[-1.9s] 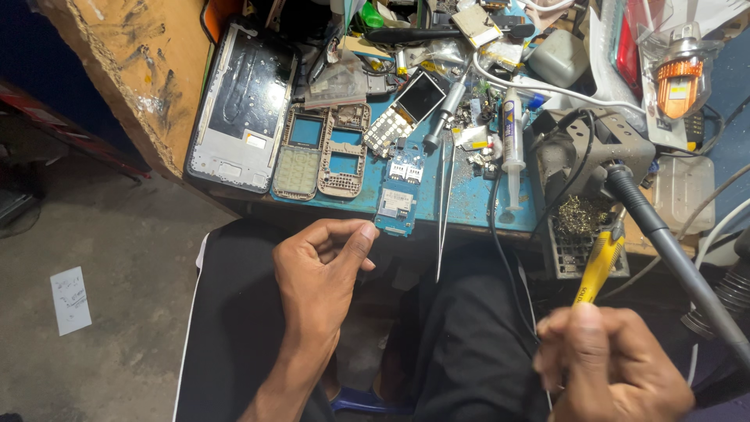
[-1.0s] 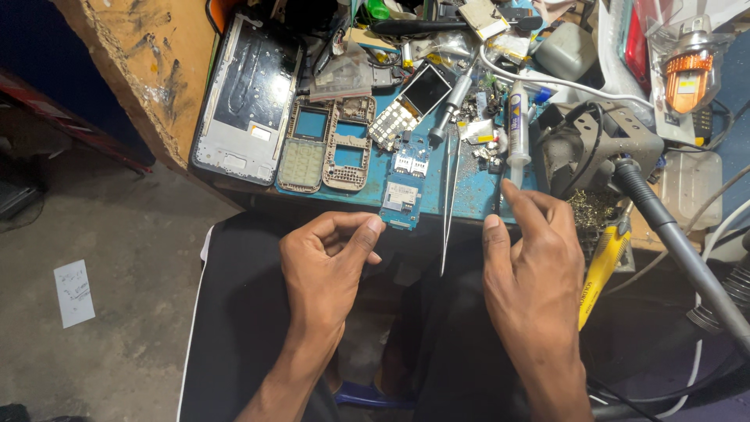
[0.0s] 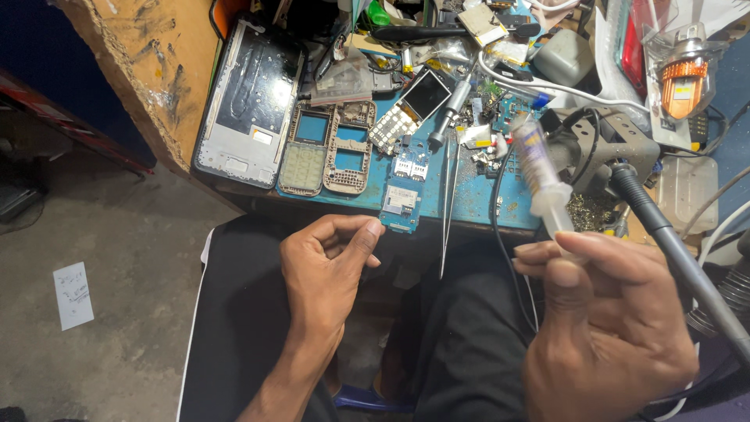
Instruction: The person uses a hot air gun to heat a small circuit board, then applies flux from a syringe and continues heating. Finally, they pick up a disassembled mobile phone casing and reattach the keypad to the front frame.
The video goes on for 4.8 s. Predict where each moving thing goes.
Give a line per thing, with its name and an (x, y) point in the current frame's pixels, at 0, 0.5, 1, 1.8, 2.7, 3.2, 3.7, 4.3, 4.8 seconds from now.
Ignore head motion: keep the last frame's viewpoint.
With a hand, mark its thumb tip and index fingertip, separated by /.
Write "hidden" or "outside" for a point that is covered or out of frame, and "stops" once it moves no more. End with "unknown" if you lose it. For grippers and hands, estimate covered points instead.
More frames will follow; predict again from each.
flux syringe with purple label: (545, 185) (521, 204) (534, 224) (521, 232) (501, 230) (486, 245) (476, 250) stops
right hand: (557, 256)/(570, 245) (552, 261)/(594, 263) (601, 253)/(617, 239) (630, 253)/(579, 233) (614, 266)/(521, 215) (588, 269)/(501, 237) (577, 273)/(491, 247) (573, 277)/(491, 248) (572, 281)/(490, 249)

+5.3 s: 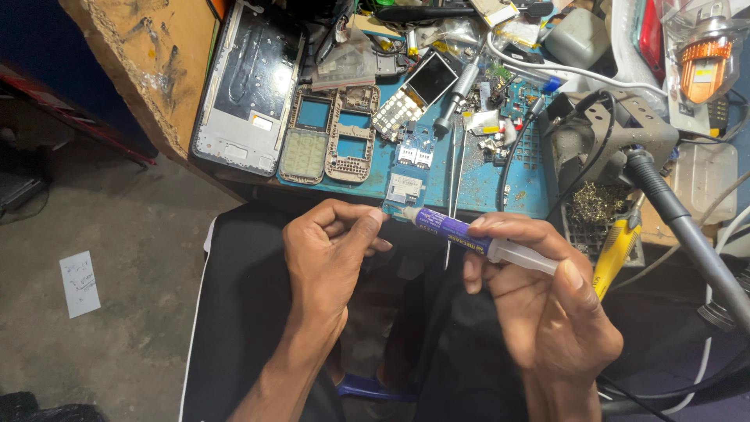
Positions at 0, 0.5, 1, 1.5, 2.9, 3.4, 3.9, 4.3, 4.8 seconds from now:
right hand: (581, 275)/(494, 232) (591, 274)/(512, 249) (587, 273)/(512, 254) (587, 273)/(513, 253) (588, 267)/(517, 257) stops

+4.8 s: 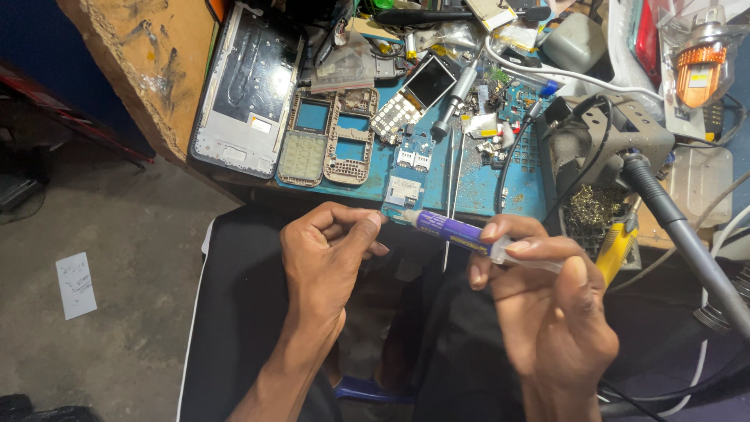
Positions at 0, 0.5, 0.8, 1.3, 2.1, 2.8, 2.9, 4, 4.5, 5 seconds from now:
flux syringe with purple label: (482, 241) (517, 235) (514, 200) (501, 131) (497, 145) stops
dark grey soldering iron: (677, 229) (677, 229) (677, 229) (677, 229) (677, 229) (677, 229) (677, 229) (717, 296) (555, 295) (539, 302)
right hand: (592, 279)/(519, 262) (636, 301)/(547, 261) (516, 277)/(499, 224) (451, 202)/(460, 168) (465, 204)/(466, 165) (638, 273)/(673, 228) (649, 269)/(704, 231) (732, 314)/(740, 268) (540, 308)/(537, 283) (499, 290)/(500, 263)

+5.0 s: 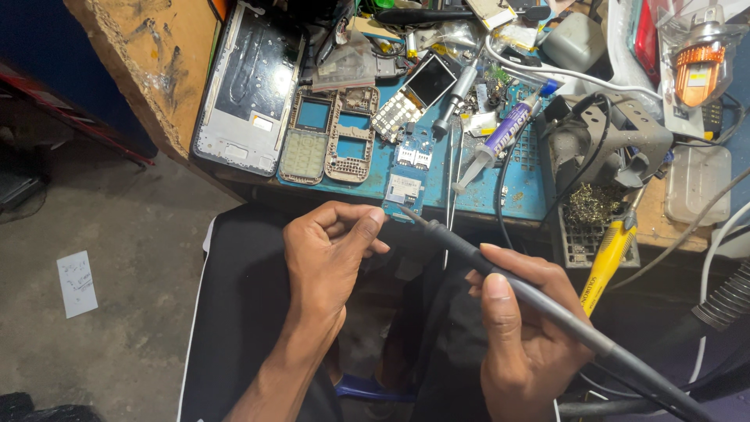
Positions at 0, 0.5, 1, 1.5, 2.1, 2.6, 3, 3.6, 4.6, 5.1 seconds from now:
dark grey soldering iron: (537, 299) (524, 299) (524, 300) (523, 302) (516, 306) stops
right hand: (497, 287)/(499, 261) (480, 282)/(482, 254) (480, 281)/(481, 254) (478, 282)/(479, 253) (472, 283)/(473, 254) (466, 283)/(468, 253) stops

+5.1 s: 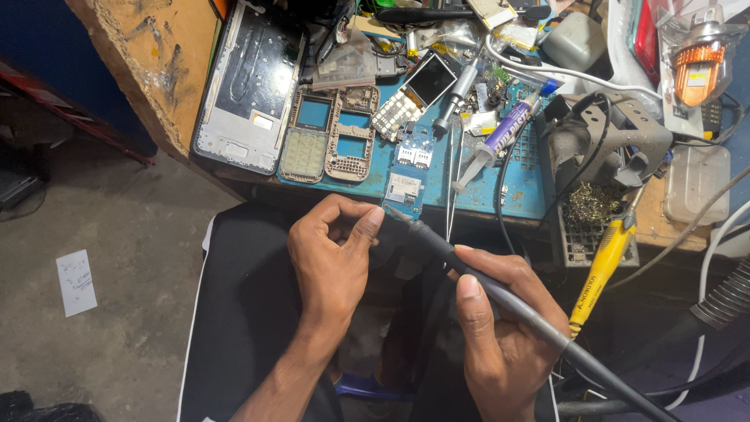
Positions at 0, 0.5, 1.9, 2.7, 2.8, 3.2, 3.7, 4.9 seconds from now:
dark grey soldering iron: (510, 302) (517, 301) (524, 297) (516, 281) (515, 280) (518, 281) stops
right hand: (466, 279)/(464, 252) (472, 279)/(473, 249) (474, 271)/(476, 243) (464, 259)/(463, 231) (463, 259)/(462, 231) (465, 261)/(463, 234) (463, 262)/(462, 236) (470, 262)/(468, 237)

